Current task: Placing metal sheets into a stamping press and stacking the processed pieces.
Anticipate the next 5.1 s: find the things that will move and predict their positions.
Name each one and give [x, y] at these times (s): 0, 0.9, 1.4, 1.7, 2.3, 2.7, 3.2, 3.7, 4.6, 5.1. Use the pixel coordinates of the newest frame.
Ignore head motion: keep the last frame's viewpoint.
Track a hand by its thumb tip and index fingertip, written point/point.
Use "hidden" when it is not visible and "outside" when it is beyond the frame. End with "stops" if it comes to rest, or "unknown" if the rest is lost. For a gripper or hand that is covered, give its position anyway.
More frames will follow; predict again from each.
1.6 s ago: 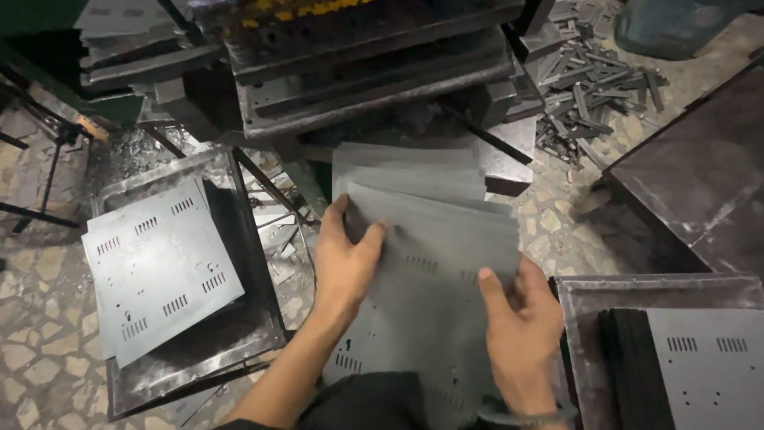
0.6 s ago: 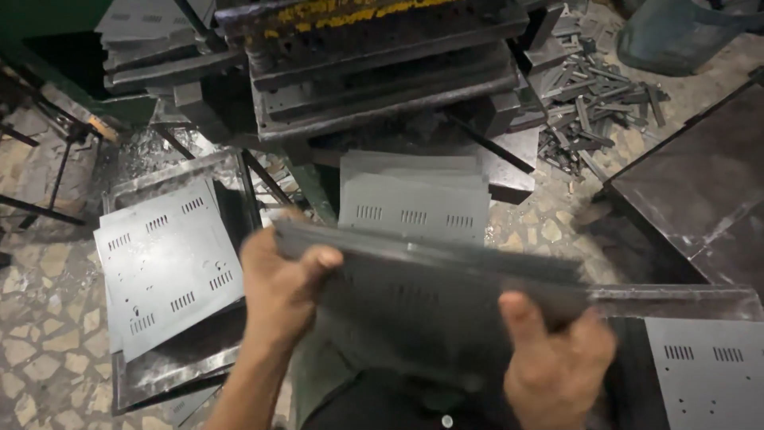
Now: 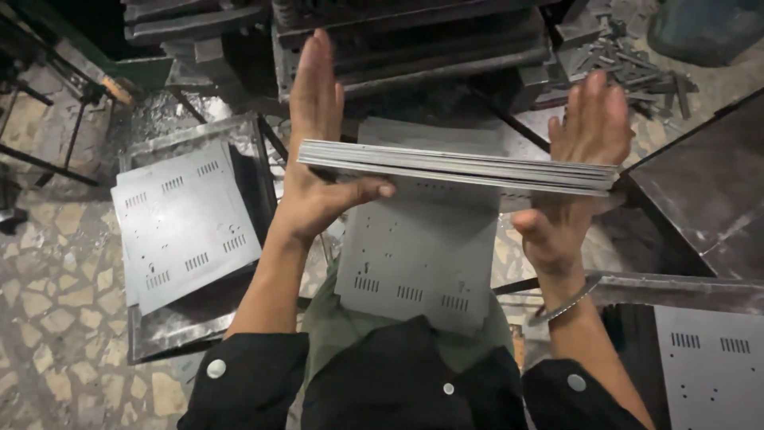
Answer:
stack of perforated metal sheets: [454, 174] [432, 194] [587, 295] outside [708, 373] [707, 387] [722, 394] [709, 382] [741, 406] [742, 407]
left hand: [393, 209]/[317, 49] [380, 207]/[360, 178] [541, 250]/[490, 261] [752, 354]/[748, 370] [655, 314]/[614, 279] [665, 303]/[630, 279] [666, 304]/[631, 281] [668, 370]/[655, 383] [709, 284]/[681, 294] [652, 298]/[628, 304]
right hand: [507, 215]/[597, 111] [491, 216]/[506, 207] [630, 264]/[642, 276] outside [750, 369]/[755, 387] outside outside outside/[761, 368] outside outside

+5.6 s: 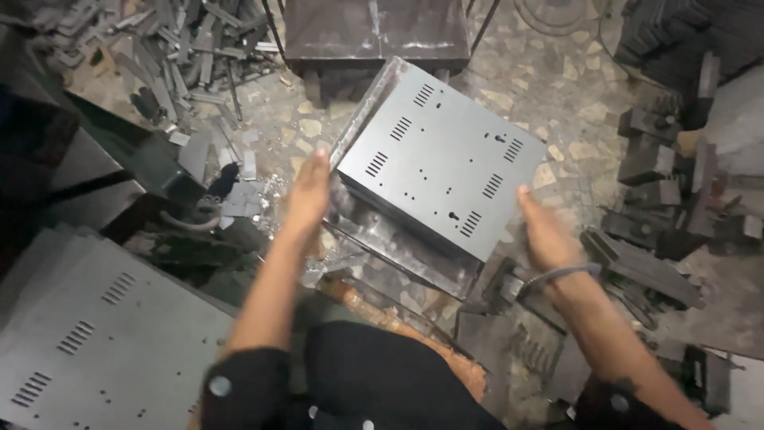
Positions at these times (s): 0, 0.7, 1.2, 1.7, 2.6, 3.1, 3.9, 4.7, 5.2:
stack of perforated metal sheets: [442, 159] [447, 163] [430, 133] stops
stack of perforated metal sheets: [113, 352] [113, 352] [113, 352] [113, 352] [67, 429] [151, 428] outside [14, 392] [350, 266]
left hand: [326, 155]/[326, 166] [493, 238]/[500, 234] [384, 264]/[403, 250] outside outside outside outside outside [257, 309]/[262, 302]
right hand: [523, 186]/[525, 197] [522, 118]/[529, 129] [502, 145]/[509, 118] [144, 281]/[140, 268] [48, 367]/[37, 305] [207, 373]/[221, 348] [62, 304]/outside [60, 345]/[60, 319] [350, 196]/[369, 197]

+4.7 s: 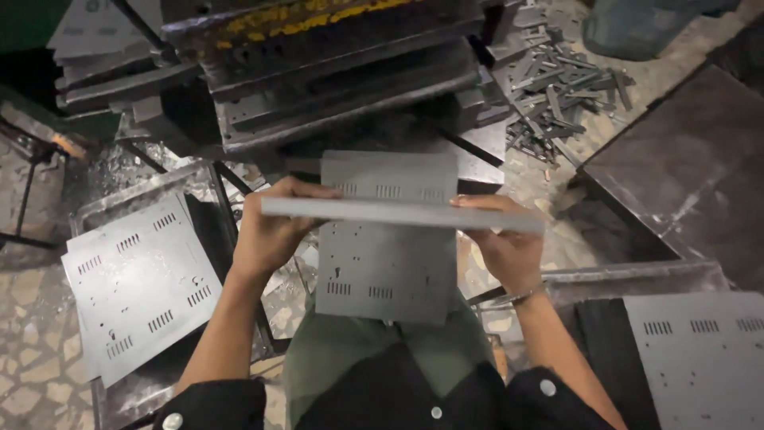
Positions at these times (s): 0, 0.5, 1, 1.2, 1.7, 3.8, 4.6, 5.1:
stack of perforated metal sheets: [400, 215] [580, 356] [664, 371] [645, 366] [652, 353] hidden hidden hidden
perforated metal sheet: [143, 284] [143, 284] [143, 284] [143, 284] [143, 284] [143, 284] [156, 296] [136, 361]
left hand: [336, 219]/[329, 198] [554, 323]/[526, 314] [644, 351]/[584, 327] [623, 386]/[603, 389] outside/[678, 425] [390, 336]/[409, 334] [77, 403]/[93, 407] outside
right hand: [454, 223]/[466, 211] [669, 327]/[665, 338] [739, 350]/[757, 357] [729, 364]/[748, 377] outside/[762, 402] unknown

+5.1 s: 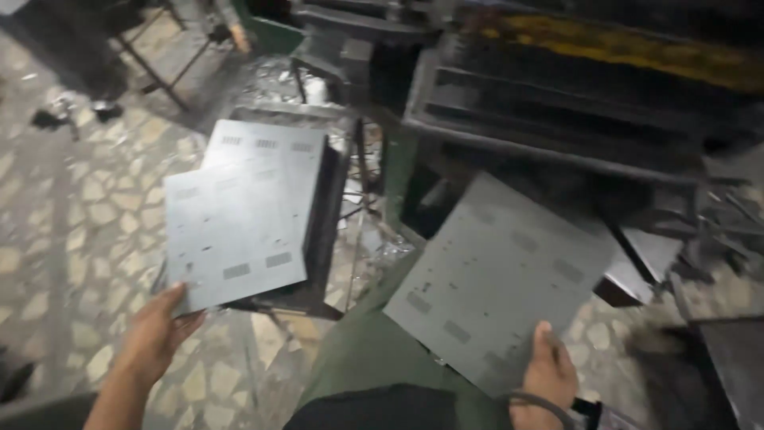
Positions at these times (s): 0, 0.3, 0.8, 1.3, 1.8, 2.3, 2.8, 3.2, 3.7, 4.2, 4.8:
perforated metal sheet: [233, 239] [242, 224] [451, 260] [595, 147] [570, 139] [538, 134] [546, 135] [542, 139] [521, 305] [499, 296] [499, 296]
perforated metal sheet: [269, 149] [269, 149] [269, 149] [269, 149] [269, 149] [269, 149] [269, 149] [269, 149] [269, 149] [258, 196] [233, 220]
left hand: [173, 289]/[186, 288] [189, 267]/[198, 289] [353, 278]/[363, 296] [502, 168]/[510, 176] [481, 143]/[492, 151] [418, 160]/[423, 165] [292, 230]/[304, 229] [296, 301]/[304, 300] [248, 208]/[257, 205] [218, 206]/[170, 205] [166, 261]/[190, 263]
right hand: [548, 330]/[536, 343] [550, 329]/[545, 332] [489, 372]/[468, 343] [607, 177]/[591, 189] [581, 155]/[578, 163] [557, 150]/[552, 157] [568, 145]/[557, 150] [566, 150]/[560, 152] [492, 401]/[521, 376] [486, 411]/[476, 410] [484, 384]/[463, 381]

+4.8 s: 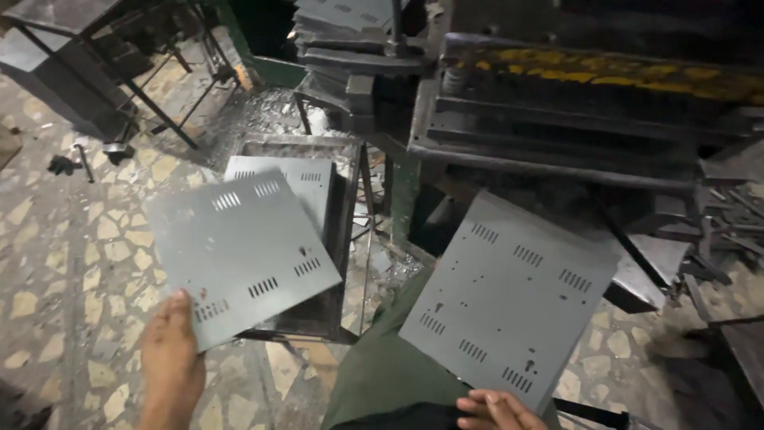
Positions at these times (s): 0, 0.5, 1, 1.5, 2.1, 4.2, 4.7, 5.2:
perforated metal sheet: [239, 253] [505, 257] [587, 155] [570, 156] [538, 156] [503, 319] stops
perforated metal sheet: [298, 179] [298, 179] [298, 179] [298, 179] [298, 179] [268, 223] [277, 257] [358, 252]
left hand: [177, 298]/[200, 299] [405, 267]/[421, 263] [508, 170]/[513, 175] [500, 162]/[482, 169] [465, 155]/[470, 171] [197, 229]/[200, 242] [265, 300]/[249, 311] [292, 303]/[302, 292]
right hand: [496, 399]/[476, 398] [488, 393]/[497, 343] [593, 169]/[590, 173] [615, 172]/[611, 174] [580, 164]/[582, 176] unknown

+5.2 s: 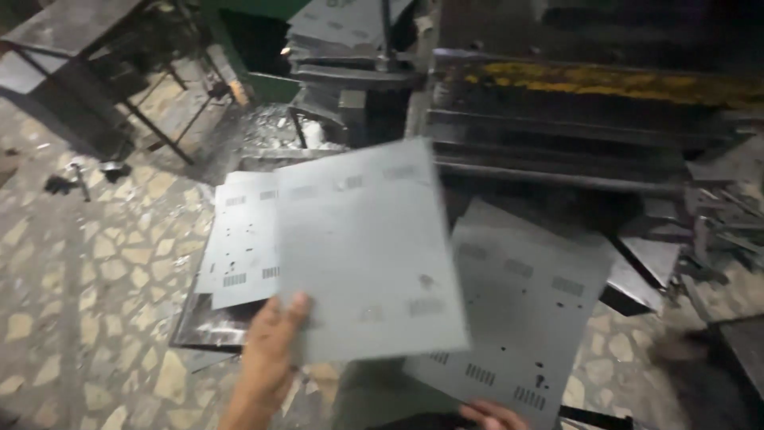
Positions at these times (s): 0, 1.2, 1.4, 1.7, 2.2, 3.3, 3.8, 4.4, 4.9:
perforated metal sheet: [364, 251] [573, 151] [556, 152] [555, 149] [560, 154] [593, 327] stops
perforated metal sheet: [247, 239] [247, 239] [247, 239] [247, 239] [286, 259] [442, 270] [641, 178] [624, 155] [580, 156]
left hand: [300, 301]/[309, 292] [464, 165]/[477, 171] [445, 170]/[454, 179] [295, 176]/[298, 179] [256, 299]/[204, 318] [332, 292]/[339, 298] [503, 186]/[491, 195] [477, 162]/[486, 171] [377, 212]/[372, 229]
right hand: [489, 419]/[478, 410] [563, 167]/[555, 176] [558, 165]/[553, 173] [558, 166]/[554, 173] [559, 169]/[552, 176] outside/[481, 419] [615, 221]/[617, 238] [586, 171]/[577, 179] [573, 167]/[571, 177]

